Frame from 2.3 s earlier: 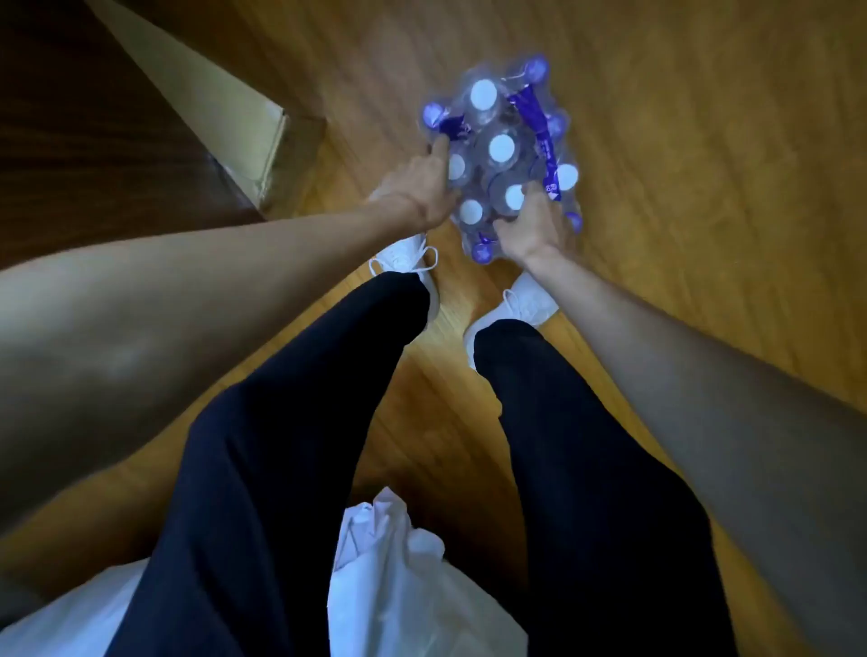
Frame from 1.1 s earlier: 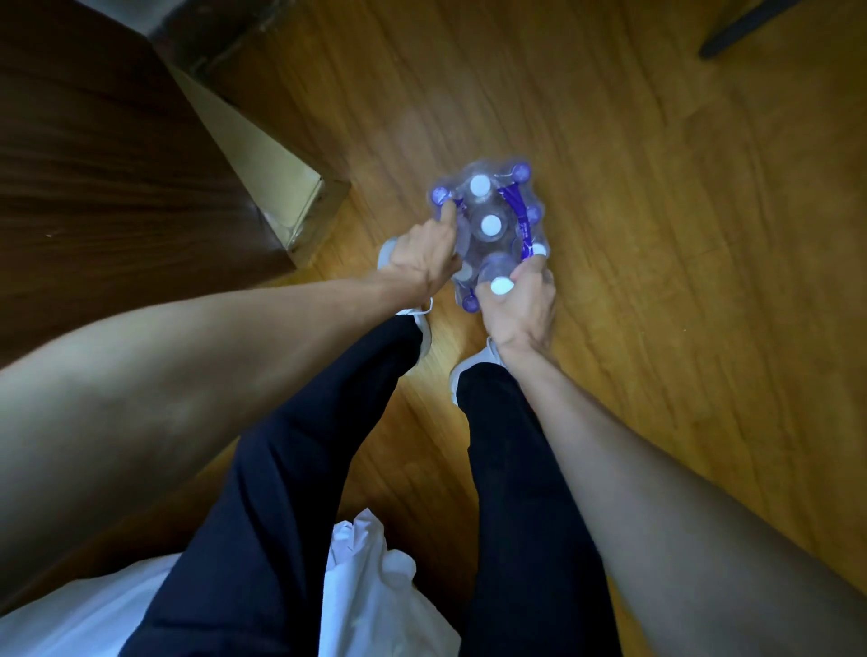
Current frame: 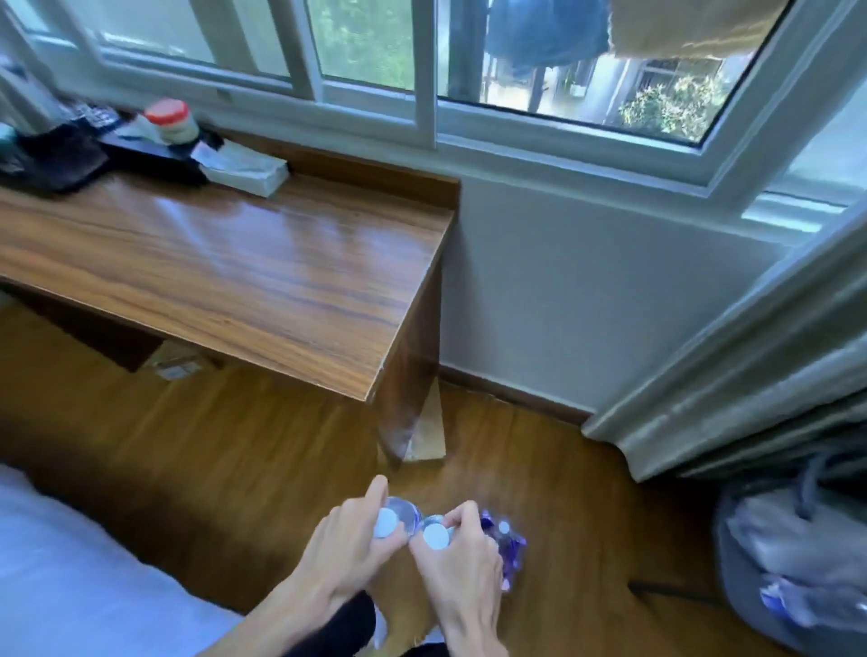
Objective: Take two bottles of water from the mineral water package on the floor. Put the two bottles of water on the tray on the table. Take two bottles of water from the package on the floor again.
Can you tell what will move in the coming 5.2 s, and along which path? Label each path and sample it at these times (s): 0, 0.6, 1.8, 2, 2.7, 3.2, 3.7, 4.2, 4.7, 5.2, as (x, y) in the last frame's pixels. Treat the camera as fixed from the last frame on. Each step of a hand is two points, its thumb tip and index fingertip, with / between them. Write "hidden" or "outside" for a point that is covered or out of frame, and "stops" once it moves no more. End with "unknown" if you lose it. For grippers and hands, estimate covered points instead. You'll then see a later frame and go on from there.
water bottle with white cap: (397, 517) (196, 446) outside outside outside outside (3, 172) outside outside outside
water bottle with white cap: (435, 532) (218, 446) outside outside outside outside (3, 167) outside outside outside
left hand: (411, 522)/(384, 513) (114, 414)/(82, 416) outside outside outside outside outside outside outside outside/(8, 143)
right hand: (423, 507)/(447, 513) (113, 414)/(149, 402) outside outside outside outside outside outside outside outside/(26, 211)

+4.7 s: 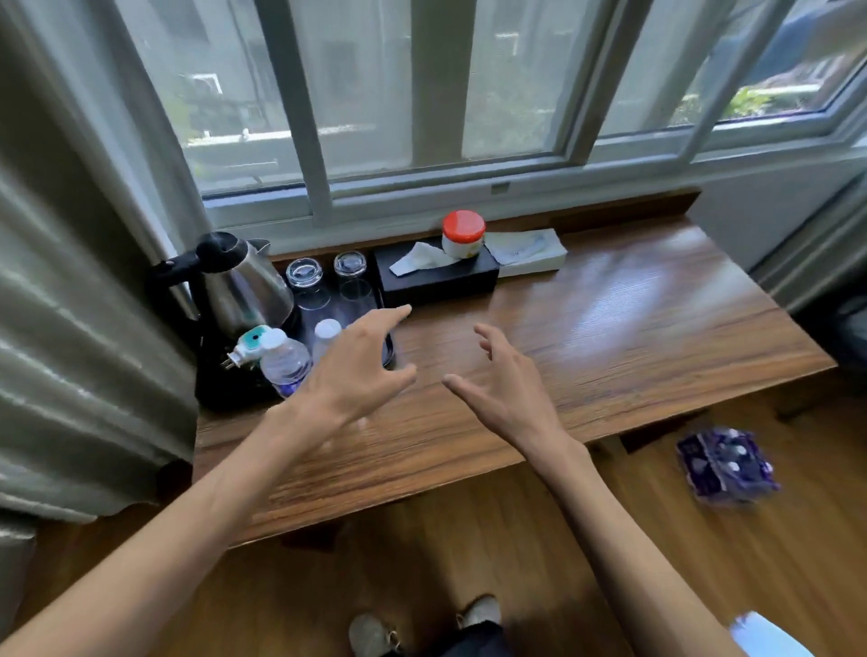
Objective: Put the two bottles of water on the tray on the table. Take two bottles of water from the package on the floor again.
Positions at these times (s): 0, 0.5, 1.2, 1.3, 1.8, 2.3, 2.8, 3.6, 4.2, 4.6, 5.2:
water bottle with white cap: hidden hidden hidden hidden hidden (757, 448) (757, 448) (744, 453) (771, 438) (846, 410) outside
water bottle with white cap: hidden hidden hidden hidden hidden (745, 465) (745, 465) (738, 471) (766, 456) (854, 431) outside
left hand: (414, 363)/(408, 300) (604, 380)/(593, 314) (802, 348)/(795, 308) (825, 345)/(817, 308) outside outside (826, 405)/(809, 396) (747, 457)/(738, 443) (769, 441)/(761, 431) (850, 418)/(832, 405) outside
right hand: (443, 374)/(476, 318) (660, 410)/(685, 362) (846, 386)/outside outside outside outside (839, 435)/(846, 441) (732, 459)/(739, 465) (765, 450)/(778, 460) (857, 427)/(861, 432) outside

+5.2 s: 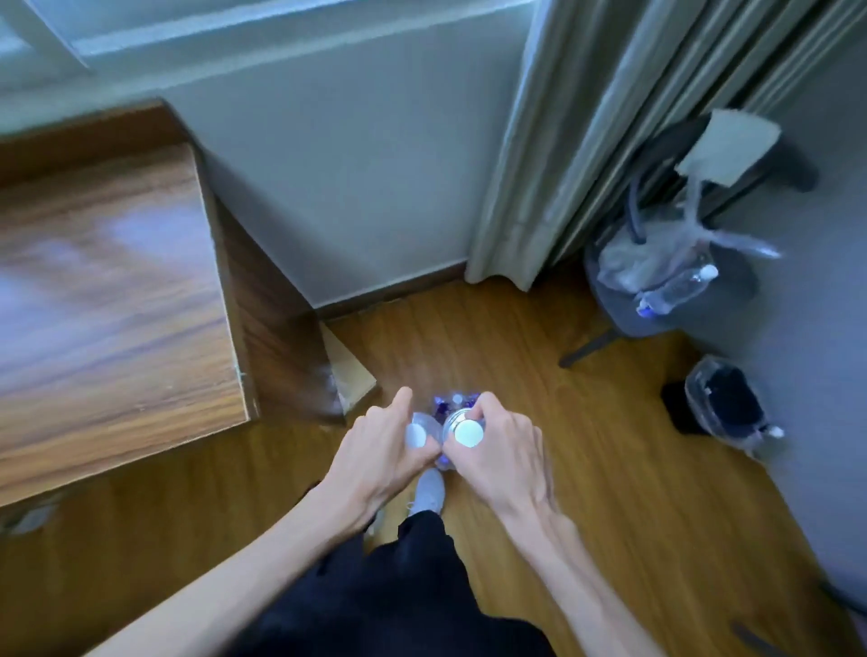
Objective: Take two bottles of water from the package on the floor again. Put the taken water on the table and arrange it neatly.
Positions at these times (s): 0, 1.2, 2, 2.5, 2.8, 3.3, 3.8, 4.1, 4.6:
water bottle with white cap: (421, 432) outside outside outside outside outside outside outside outside
water bottle with white cap: (463, 429) outside outside outside outside outside outside outside outside
left hand: (444, 435)/(409, 424) outside outside outside outside outside outside outside outside
right hand: (454, 431)/(472, 425) outside outside outside outside outside outside outside outside

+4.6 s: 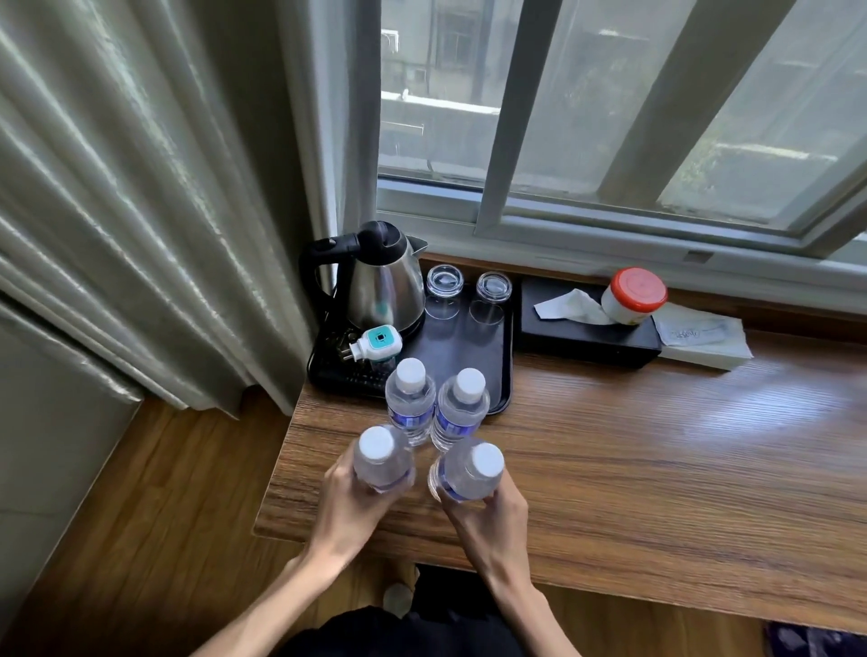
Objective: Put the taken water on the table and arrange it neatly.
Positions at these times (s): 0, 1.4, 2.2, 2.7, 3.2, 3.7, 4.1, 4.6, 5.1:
water bottle with white cap: (410, 402) (410, 402) (410, 402) (410, 402) (414, 403) (442, 364) (458, 314) (457, 322) (454, 325)
water bottle with white cap: (461, 409) (461, 409) (461, 409) (461, 409) (461, 410) (491, 377) (503, 325) (499, 331) (500, 333)
water bottle with white cap: (385, 461) (460, 302) (456, 295) (457, 283) stops
water bottle with white cap: (466, 473) (500, 307) (496, 303) (498, 290) stops
left hand: (416, 485)/(389, 446) (472, 321)/(456, 307) (467, 331)/(450, 291) (362, 400)/(392, 368) (440, 427)/(417, 384) (467, 389)/(446, 346) (477, 339)/(460, 308) (479, 340)/(445, 309) (483, 356)/(446, 316)
right hand: (437, 488)/(464, 457) (478, 319)/(496, 308) (479, 323)/(512, 288) (491, 417)/(483, 375) (437, 441)/(460, 394) (466, 404)/(491, 365) (480, 348)/(499, 324) (474, 348)/(508, 323) (473, 360)/(514, 324)

